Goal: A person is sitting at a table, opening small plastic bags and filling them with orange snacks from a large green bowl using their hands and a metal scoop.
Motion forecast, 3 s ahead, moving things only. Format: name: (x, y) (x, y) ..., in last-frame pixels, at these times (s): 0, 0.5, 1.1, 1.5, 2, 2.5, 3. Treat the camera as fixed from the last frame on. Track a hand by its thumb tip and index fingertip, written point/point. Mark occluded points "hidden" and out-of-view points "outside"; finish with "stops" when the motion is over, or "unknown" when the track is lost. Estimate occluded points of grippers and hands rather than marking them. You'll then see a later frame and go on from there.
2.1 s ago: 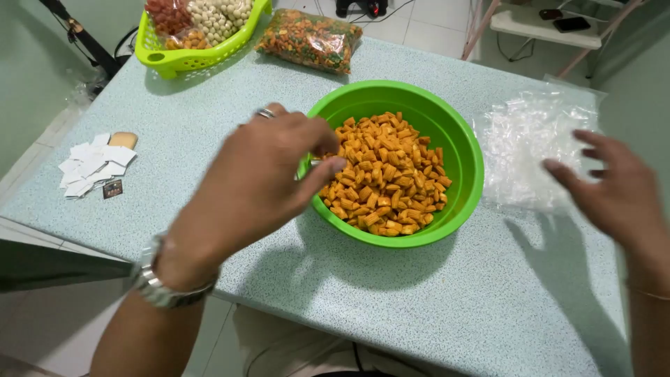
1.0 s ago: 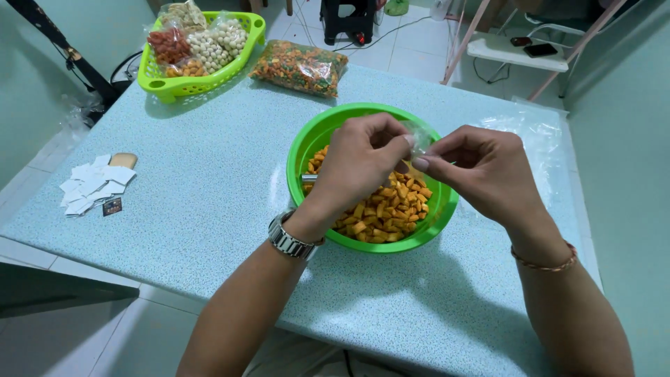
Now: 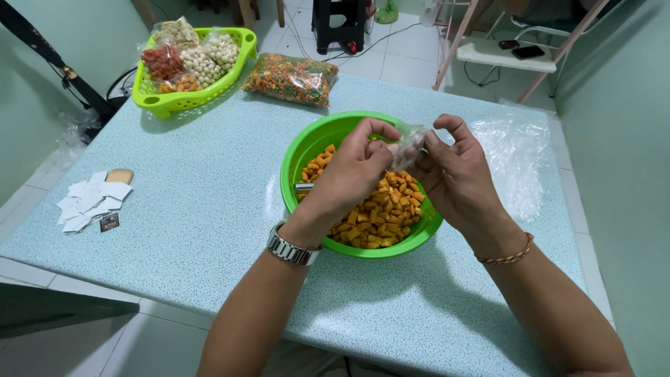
small clear plastic bag: (408, 147) (401, 132) (403, 150) (392, 154) (363, 125) (364, 142) (373, 145)
left hand: (392, 151)/(398, 138) (405, 154)/(399, 158) (403, 144)/(397, 163) (375, 127)/(379, 149) (357, 162)/(351, 168) (361, 182)/(355, 182) (357, 192)/(358, 182)
right hand: (434, 136)/(436, 126) (413, 145)/(396, 158) (436, 128)/(410, 122) (426, 136)/(414, 132) (609, 135)/(583, 129) outside outside/(662, 299)

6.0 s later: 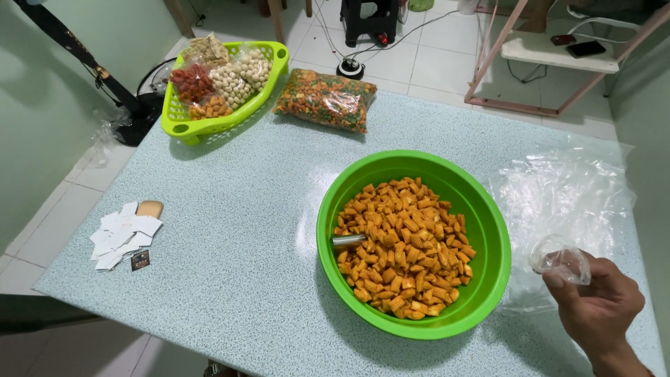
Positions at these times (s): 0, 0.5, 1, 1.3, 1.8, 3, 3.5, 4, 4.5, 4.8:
small clear plastic bag: (558, 261) (552, 260) (515, 251) (455, 222) (485, 221) (432, 216) (430, 237) (468, 299) (442, 312) (419, 301)
right hand: (548, 276)/(563, 267) (542, 277)/(558, 264) (512, 272)/(520, 249) (461, 239)/(468, 221) (471, 211)/(484, 180) (458, 218)/(457, 205) (467, 239)/(467, 229) (480, 257)/(480, 245) (468, 323)/(468, 297) (451, 320)/(445, 290)

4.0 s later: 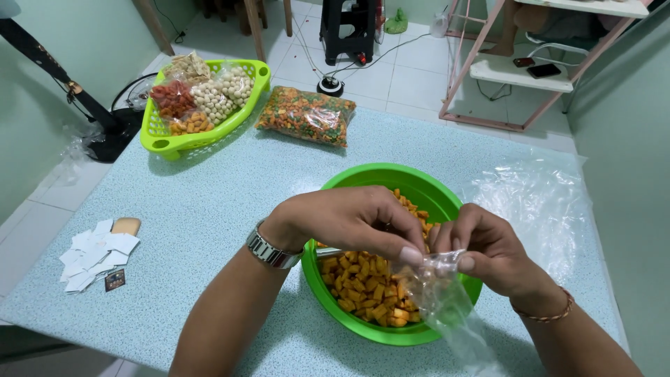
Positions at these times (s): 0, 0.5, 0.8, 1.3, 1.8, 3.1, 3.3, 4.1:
small clear plastic bag: (445, 304) (422, 318) (400, 308) (417, 324) (403, 318) (410, 327) (403, 335) (424, 266)
left hand: (420, 260)/(420, 268) (401, 307)/(411, 291) (391, 318)/(398, 288) (405, 311)/(391, 309) (409, 293)/(406, 294) (415, 313)/(414, 308) (415, 308)/(409, 300) (402, 276)/(412, 271)
right hand: (455, 264)/(455, 252) (446, 327)/(446, 302) (430, 325)/(424, 296) (443, 289)/(426, 289) (425, 278)/(408, 271) (423, 287)/(411, 284) (417, 307)/(403, 297) (422, 259)/(410, 214)

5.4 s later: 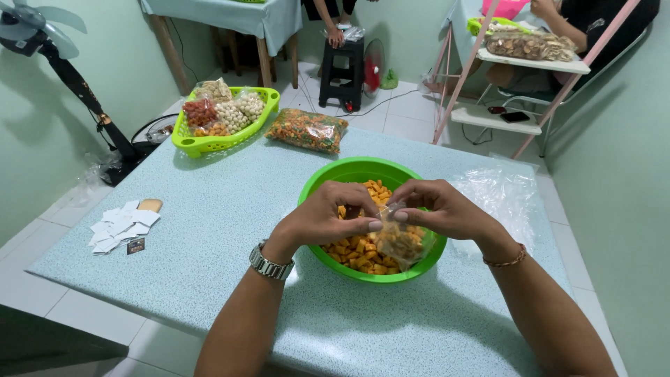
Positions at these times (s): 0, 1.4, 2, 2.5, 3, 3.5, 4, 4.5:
small clear plastic bag: (403, 237) (395, 237) (378, 265) (382, 279) (389, 289) (379, 242) (383, 222) (401, 199)
left hand: (383, 227)/(383, 223) (375, 218)/(380, 219) (362, 267)/(375, 248) (361, 274)/(365, 258) (365, 274)/(371, 279) (366, 232)/(373, 223) (372, 218)/(375, 212) (362, 202)/(367, 196)
right hand: (396, 215)/(386, 205) (394, 214)/(373, 198) (386, 276)/(383, 260) (402, 286)/(393, 265) (396, 243)/(390, 258) (387, 214)/(362, 213) (387, 226)/(370, 226) (408, 210)/(392, 182)

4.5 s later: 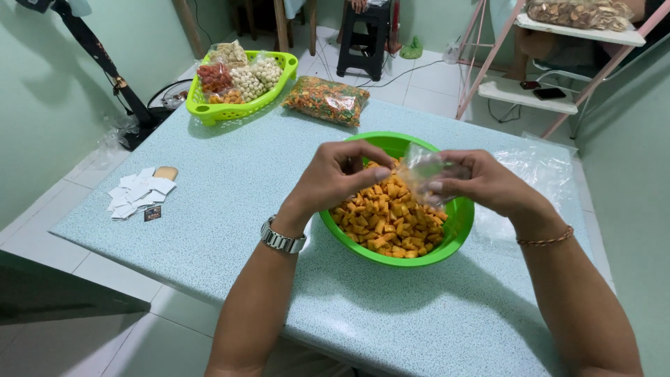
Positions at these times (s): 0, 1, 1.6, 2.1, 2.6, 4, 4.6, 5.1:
small clear plastic bag: (427, 176) (429, 153) (426, 151) (427, 147) (428, 148) (407, 151) (416, 162) (400, 154)
metal scoop: hidden (385, 172) (385, 157) (357, 143) (345, 152) (329, 140) stops
left hand: (387, 177)/(392, 170) (375, 162)/(374, 144) (372, 146)/(376, 120) (344, 129)/(337, 102) (332, 131)/(320, 119) (370, 179)/(403, 149) (385, 189)/(411, 156) (381, 181)/(398, 128)
right hand: (434, 188)/(418, 157) (429, 158)/(435, 125) (429, 162)/(436, 124) (426, 163)/(433, 130) (432, 156)/(440, 146) (439, 158)/(429, 142) (426, 177)/(424, 130) (429, 173)/(426, 133)

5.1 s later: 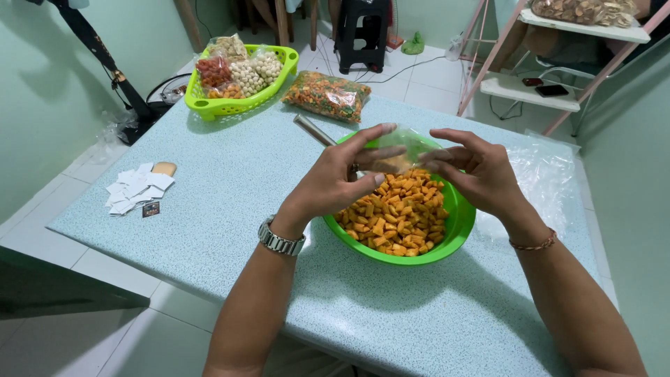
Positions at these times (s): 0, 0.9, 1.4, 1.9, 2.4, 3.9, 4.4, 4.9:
small clear plastic bag: (401, 152) (400, 154) (400, 155) (406, 155) (406, 155) (414, 239) (395, 250) (404, 244)
left hand: (381, 180)/(399, 126) (391, 183)/(405, 146) (388, 188)/(405, 134) (392, 188)/(408, 134) (391, 187)/(406, 133) (409, 221)/(415, 203) (396, 216)/(406, 212) (385, 217)/(404, 203)
right hand: (430, 172)/(427, 131) (431, 162)/(421, 143) (433, 157)/(426, 149) (445, 143)/(435, 148) (453, 137)/(439, 144) (422, 217)/(416, 208) (418, 238)/(406, 231) (425, 216)/(413, 208)

